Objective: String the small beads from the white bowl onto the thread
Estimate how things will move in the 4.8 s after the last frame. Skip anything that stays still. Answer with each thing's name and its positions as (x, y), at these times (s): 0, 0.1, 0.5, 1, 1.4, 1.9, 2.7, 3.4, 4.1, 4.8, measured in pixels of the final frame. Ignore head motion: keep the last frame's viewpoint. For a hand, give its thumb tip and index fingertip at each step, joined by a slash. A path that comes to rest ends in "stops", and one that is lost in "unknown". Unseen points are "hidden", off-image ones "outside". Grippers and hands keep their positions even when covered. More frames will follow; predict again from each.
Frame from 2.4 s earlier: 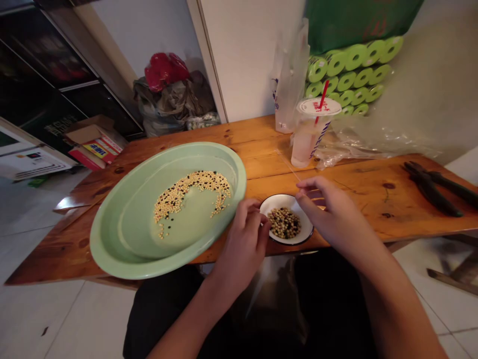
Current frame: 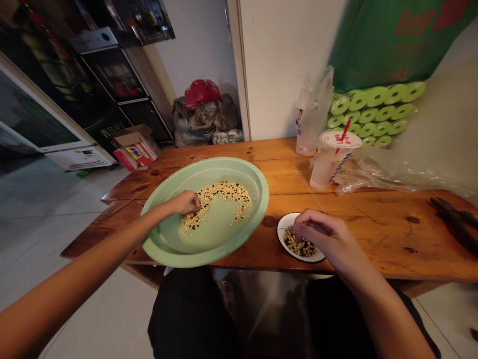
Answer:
thin thread with strung beads: (296, 227) (295, 228) (287, 230) (286, 237) (275, 239) (276, 243) (299, 219) (282, 232) stops
right hand: (292, 225)/(296, 236) (292, 225)/(296, 236) (292, 230)/(294, 238) (303, 234)/(313, 247) (294, 239)/(295, 249) (287, 242)/(290, 253) (302, 216)/(303, 222) (288, 232)/(294, 244) (284, 235)/(285, 248) (283, 236)/(284, 249)

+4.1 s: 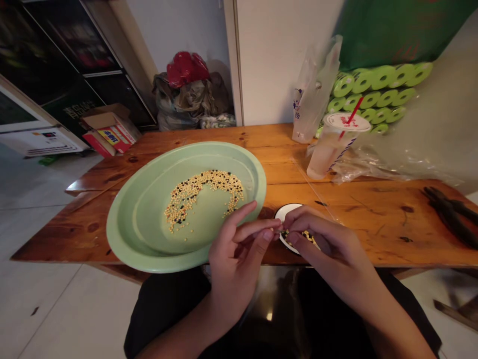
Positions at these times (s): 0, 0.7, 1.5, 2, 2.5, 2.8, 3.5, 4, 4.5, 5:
thin thread with strung beads: (285, 233) (285, 233) (283, 233) (305, 211) (284, 233) (298, 220) (304, 211) (301, 210) (300, 209) (296, 211)
left hand: (270, 229)/(259, 204) (267, 229)/(257, 205) (274, 233)/(282, 238) (280, 236)/(285, 240) (279, 239)/(284, 238) (239, 231)/(218, 205) (228, 188)/(230, 181) (230, 188)/(230, 183) unknown
right hand: (288, 233)/(290, 248) (287, 234)/(288, 249) (287, 233)/(291, 246) (306, 213)/(304, 219) (289, 232)/(289, 245) (296, 224)/(297, 225) (306, 215)/(304, 216) (303, 214)/(300, 216) (304, 212)/(299, 217) (300, 213)/(294, 219)

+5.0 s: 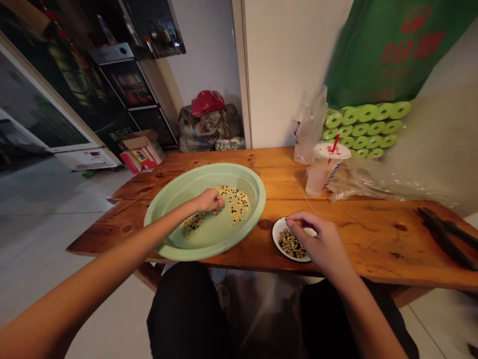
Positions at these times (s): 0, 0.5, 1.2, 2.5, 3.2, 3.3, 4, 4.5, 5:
thin thread with strung beads: (286, 219) (283, 220) (278, 235) (285, 224) (279, 233) (279, 236) (278, 238) stops
left hand: (231, 203)/(232, 201) (286, 223)/(289, 215) (274, 235)/(280, 223) (278, 236)/(277, 239) (275, 238)/(277, 238) (275, 235)/(273, 233) (268, 229)/(267, 221) stops
right hand: (289, 221)/(285, 226) (303, 227)/(305, 236) (284, 236)/(284, 242) (291, 225)/(290, 226) (284, 234)/(277, 239) (284, 233)/(276, 233) (284, 241)/(282, 243) stops

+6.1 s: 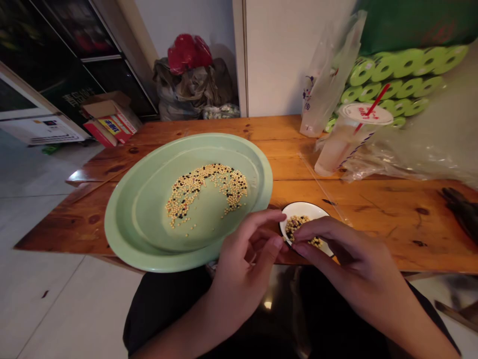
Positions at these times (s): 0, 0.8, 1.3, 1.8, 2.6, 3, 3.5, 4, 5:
thin thread with strung beads: (292, 239) (289, 233) (292, 234) (323, 209) (294, 238) (295, 241) (306, 254) (307, 256) hidden
left hand: (282, 237)/(284, 217) (281, 230)/(288, 236) (280, 228)/(290, 233) (286, 230)/(296, 227) (282, 235)/(285, 224) (278, 247)/(288, 227) (281, 273)/(304, 245) (278, 273)/(299, 242) (294, 261)/(297, 232)
right hand: (297, 243)/(295, 242) (294, 239)/(295, 236) (297, 235)/(294, 233) (331, 213)/(328, 212) (301, 239)/(295, 234) (304, 246)/(298, 243) (310, 260)/(314, 256) (307, 265)/(309, 259) (300, 256)/(295, 271)

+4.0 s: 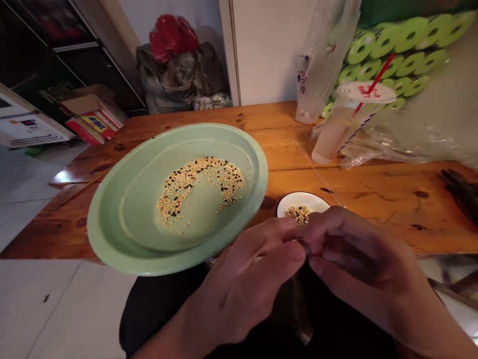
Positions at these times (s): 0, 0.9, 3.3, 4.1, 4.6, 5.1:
thin thread with strung beads: (307, 250) hidden hidden (360, 302) (309, 229) (300, 242)
left hand: (277, 269)/(298, 238) (293, 256)/(296, 225) outside outside (309, 230)/(311, 226) (299, 247)/(309, 250)
right hand: (308, 259)/(310, 254) (299, 249)/(295, 267) unknown

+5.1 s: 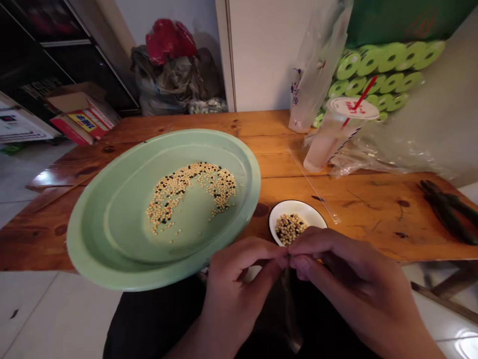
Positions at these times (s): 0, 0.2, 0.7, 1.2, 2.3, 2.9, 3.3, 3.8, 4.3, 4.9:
thin thread with strung beads: (289, 255) (306, 258) (286, 282) (273, 273) (260, 265) (258, 262) (273, 255) (301, 228) (286, 237) (281, 238)
left hand: (288, 260)/(298, 263) (292, 273)/(290, 259) (276, 263)/(271, 243) (263, 252)/(268, 275) (254, 247)/(263, 269) (250, 239)/(262, 260) (262, 242)/(274, 259) (286, 237)/(297, 236) (281, 242)/(298, 242) (278, 232)/(279, 232)
right hand: (294, 259)/(292, 262) (315, 258)/(320, 275) (305, 286)/(317, 301) (300, 297)/(299, 305) (295, 328)/(274, 281) (285, 318)/(262, 280) (286, 270)/(275, 269) (304, 230)/(307, 210) (292, 243)/(284, 248) (282, 242)/(278, 246)

